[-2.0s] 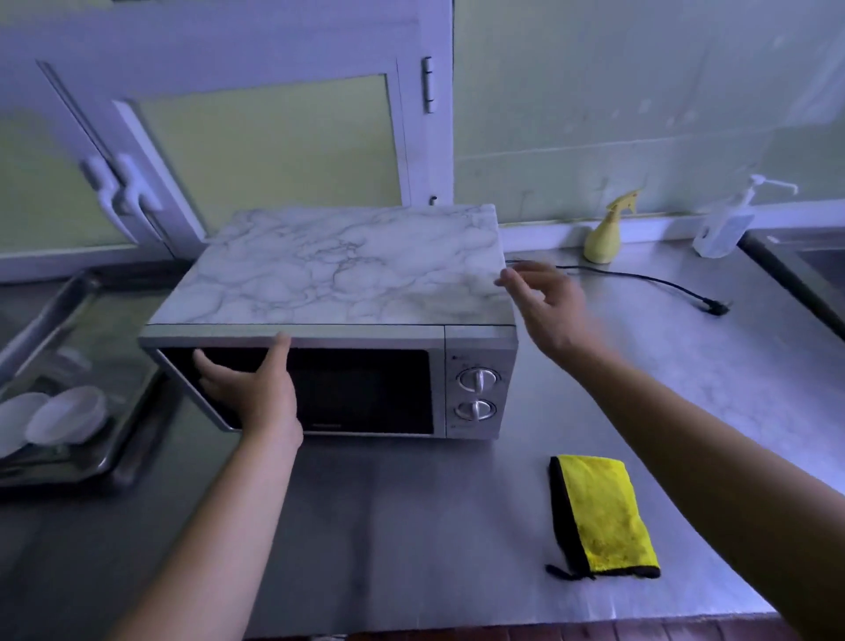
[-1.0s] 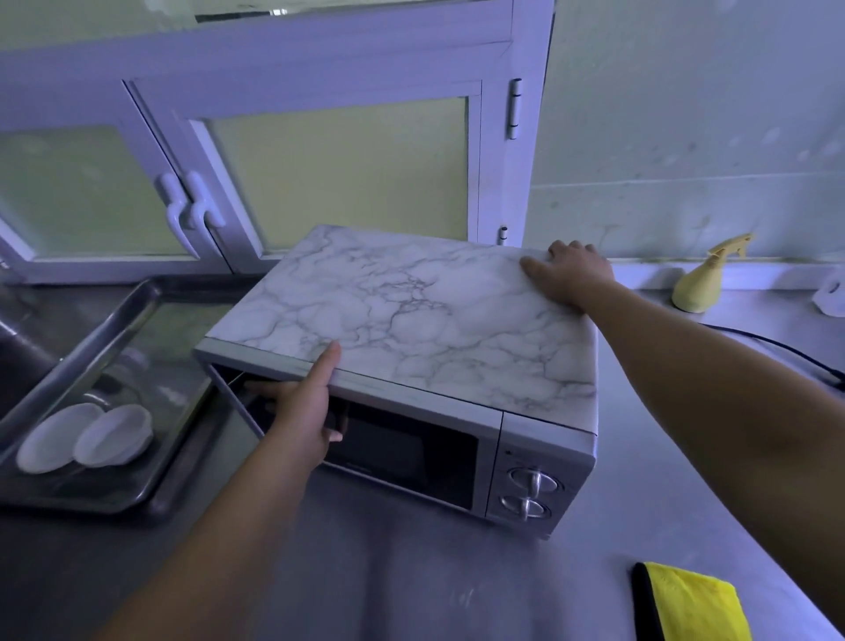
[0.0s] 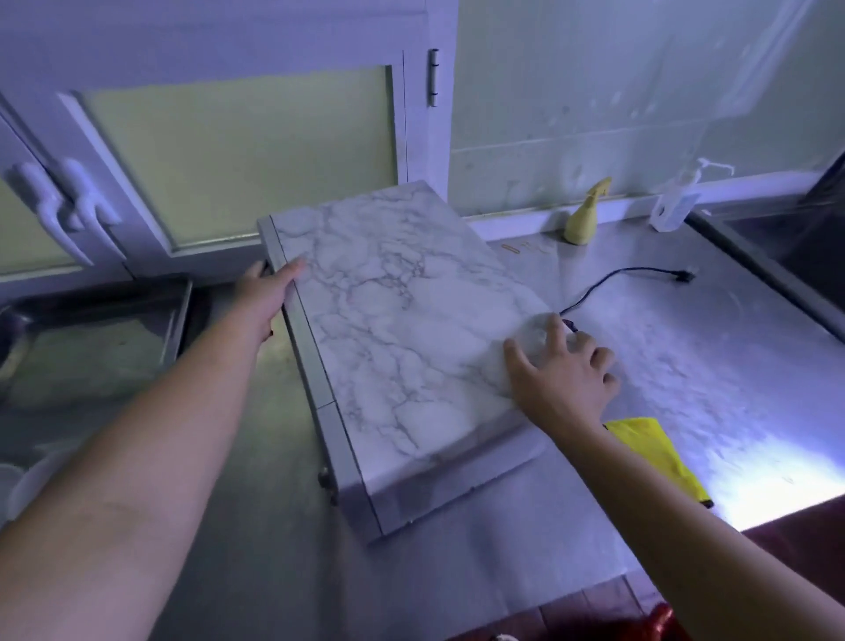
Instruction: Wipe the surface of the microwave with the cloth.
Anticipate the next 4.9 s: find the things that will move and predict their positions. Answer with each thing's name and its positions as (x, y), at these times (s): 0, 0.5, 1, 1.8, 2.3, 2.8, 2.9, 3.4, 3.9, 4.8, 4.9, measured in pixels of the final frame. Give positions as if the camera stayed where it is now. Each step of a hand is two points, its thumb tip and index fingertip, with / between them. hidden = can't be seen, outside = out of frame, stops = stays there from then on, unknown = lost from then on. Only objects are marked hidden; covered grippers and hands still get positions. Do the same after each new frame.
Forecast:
marble-top microwave: (409, 344) (398, 368) (405, 350) (397, 295) stops
yellow cloth with black trim: (657, 456) (657, 456) (657, 456) (657, 456) (642, 466) (598, 462) (599, 470) (563, 488) (534, 451) (487, 411) (495, 414)
left hand: (306, 259)/(288, 264) (277, 456)/(260, 414) (279, 434)/(264, 399) (300, 334)/(295, 314) (434, 520)/(430, 507) (576, 488)/(516, 436) (586, 469)/(540, 423) (513, 428)/(518, 393) (434, 308)/(444, 281) (426, 307)/(443, 279) (426, 306)/(443, 280)
right hand: (514, 341)/(549, 320) (490, 421)/(522, 378) (507, 397)/(503, 372) (475, 313)/(471, 296) (651, 460)/(677, 453) (597, 456)/(586, 431) (598, 450)/(567, 426) (560, 432)/(511, 446) (584, 410)/(537, 403) (524, 396)/(526, 387) (535, 402)/(535, 397)

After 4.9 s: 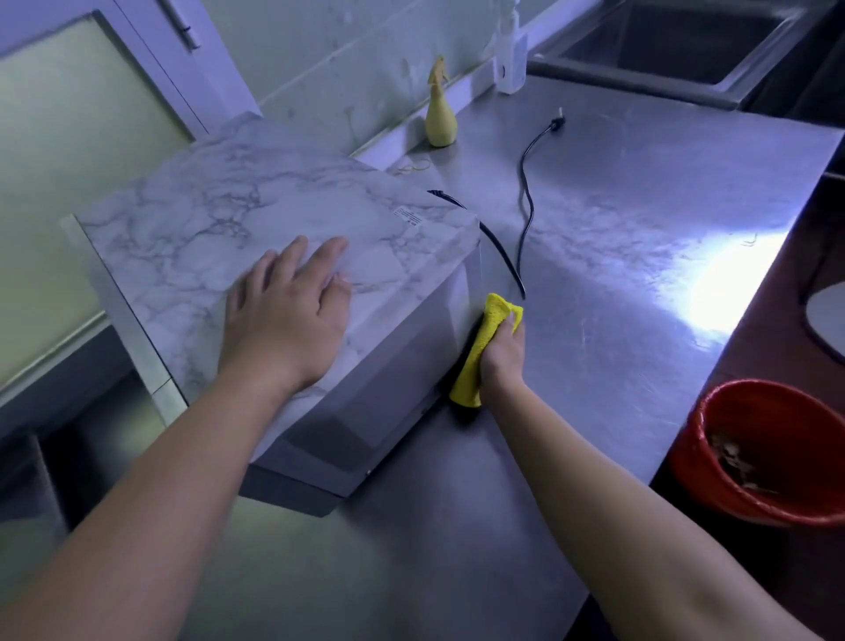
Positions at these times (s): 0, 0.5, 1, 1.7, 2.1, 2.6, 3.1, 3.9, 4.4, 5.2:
yellow cloth with black trim: (481, 352) (408, 266) (462, 310) (488, 363) (402, 312) (449, 379) (475, 380) (433, 394) (395, 391) (391, 447)
left hand: (336, 277)/(338, 237) (339, 275)/(334, 236) (337, 274)/(337, 235) (337, 274)/(336, 238) (340, 273)/(335, 235) (339, 273)/(338, 238) (306, 275)/(312, 253) (280, 312)/(280, 268) stops
right hand: (513, 314)/(507, 309) (422, 258)/(447, 216) (464, 313)/(488, 287) (523, 300)/(487, 309) (394, 334)/(437, 292) (470, 355)/(483, 351) (517, 328)/(480, 327) (432, 384)/(455, 376) (433, 349)/(449, 315) (408, 425)/(432, 416)

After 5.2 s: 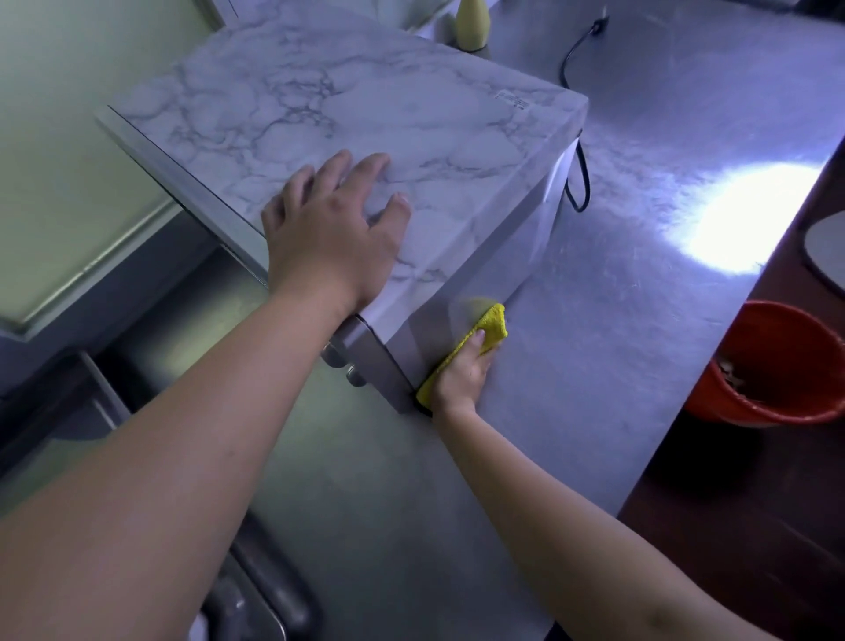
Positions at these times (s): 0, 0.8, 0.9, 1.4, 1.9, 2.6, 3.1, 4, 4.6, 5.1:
marble-top microwave: (370, 178) (370, 178) (370, 178) (370, 178) (370, 178) (370, 178) (370, 178) (370, 178) (377, 195) (378, 195)
yellow cloth with black trim: (466, 349) (412, 335) (433, 353) (376, 401) (537, 430) (585, 150) (560, 265) (715, 275) (702, 279) (702, 279)
left hand: (397, 193)/(383, 154) (378, 190)/(386, 157) (376, 190)/(385, 160) (378, 188)/(384, 156) (382, 191)/(382, 157) (384, 199)/(375, 165) (359, 200)/(351, 169) (351, 195)/(312, 179) (363, 227)/(311, 213) (402, 233)/(353, 221)
right hand: (480, 330)/(494, 324) (401, 349)/(436, 309) (421, 360)/(456, 334) (423, 378)/(409, 388) (575, 355)/(534, 368) (554, 181)/(579, 154) (554, 235)/(535, 252) (632, 248)/(626, 255) (448, 98)/(459, 64) (452, 88)/(460, 57)

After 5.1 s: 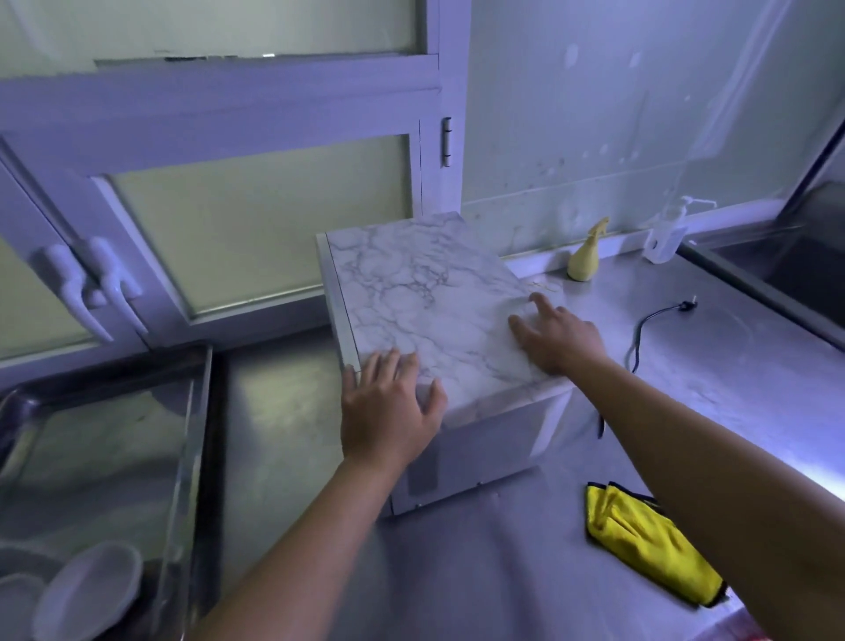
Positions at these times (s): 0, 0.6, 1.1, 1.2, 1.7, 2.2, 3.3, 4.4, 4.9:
marble-top microwave: (442, 350) (476, 366) (479, 406) (483, 413) (502, 410) (534, 400) (472, 344) (472, 353) (472, 353)
black power cord: (634, 363) (634, 363) (634, 363) (634, 363) (634, 363) (634, 363) (634, 363) (561, 547) (574, 521)
left hand: (430, 385)/(409, 363) (394, 389)/(404, 372) (356, 359)/(379, 341) (349, 363)/(368, 342) (431, 500)/(379, 445) (495, 524)/(424, 491) (365, 393)/(344, 397) (584, 566)/(574, 566) (593, 587)/(585, 544)
right hand: (513, 315)/(532, 298) (524, 381)/(572, 357) (486, 490)/(535, 440) (494, 502)/(530, 446) (630, 472)/(676, 387) (652, 456)/(677, 357) (516, 391)/(575, 330) (687, 520)/(673, 529) (716, 390)/(722, 399)

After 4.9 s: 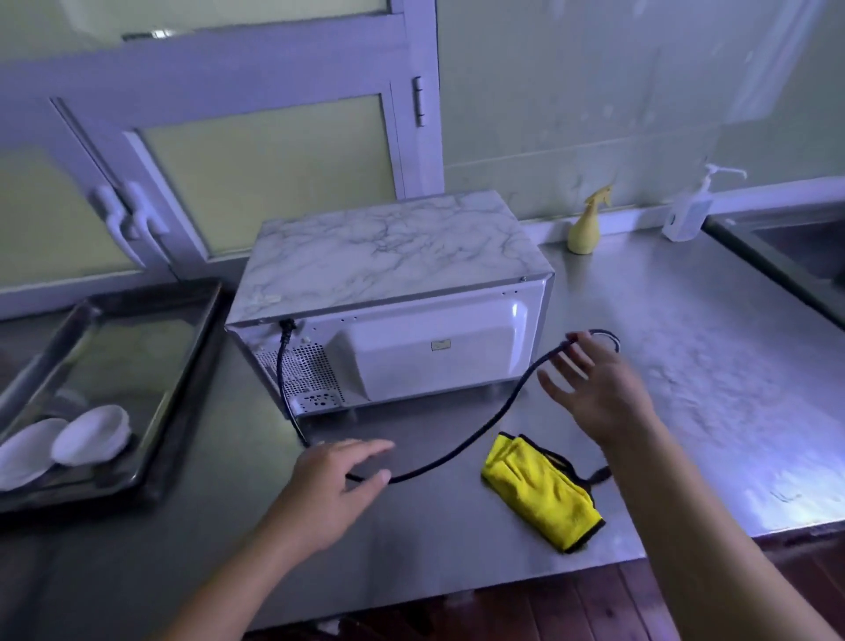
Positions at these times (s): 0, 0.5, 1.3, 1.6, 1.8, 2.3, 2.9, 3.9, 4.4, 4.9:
yellow cloth with black trim: (543, 490) (543, 490) (543, 490) (543, 490) (543, 490) (536, 487) (537, 491) (526, 484) (548, 424) (533, 272)
black power cord: (456, 452) (270, 466) (118, 574) (125, 569) (299, 427) stops
left hand: (388, 471)/(397, 440) (168, 341)/(185, 315) outside (15, 603)/(6, 633) (163, 542)/(161, 542) (398, 534)/(405, 532) (508, 478)/(496, 451) (507, 474)/(507, 459) (565, 372)/(557, 378) (420, 269)/(405, 246)
right hand: (571, 334)/(568, 339) (212, 397)/(218, 406) (91, 547)/(94, 555) (149, 525)/(142, 534) (245, 497)/(239, 504) (564, 518)/(577, 504) (570, 497)/(573, 487) (556, 487)/(562, 471) (531, 407)/(535, 387) (509, 285)/(552, 251)

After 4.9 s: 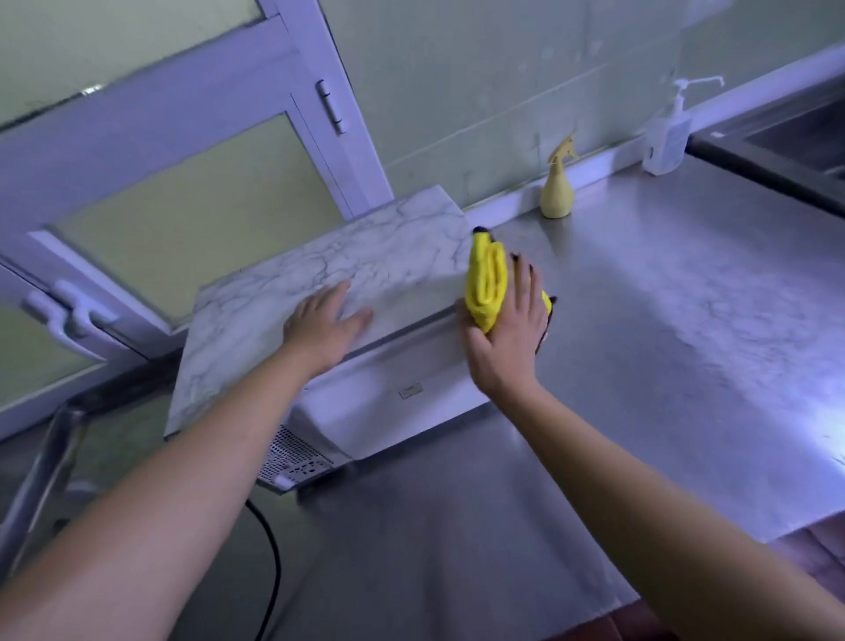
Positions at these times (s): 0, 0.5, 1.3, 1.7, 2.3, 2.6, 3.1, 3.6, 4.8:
yellow cloth with black trim: (494, 280) (526, 313) (467, 310) (518, 374) (444, 323) (393, 363) (463, 490) (381, 334) (422, 433)
left hand: (367, 309)/(347, 284) (366, 311)/(350, 284) (367, 310)/(351, 284) (366, 308)/(351, 284) (367, 310)/(349, 285) (369, 311)/(351, 287) (374, 308)/(387, 275) stops
right hand: (466, 310)/(507, 255) (505, 322)/(529, 298) (454, 356)/(478, 292) (514, 365)/(516, 365) (437, 334)/(496, 301) (409, 399)/(429, 342) (526, 440)/(517, 433) (402, 342)/(432, 302) (486, 421)/(451, 403)

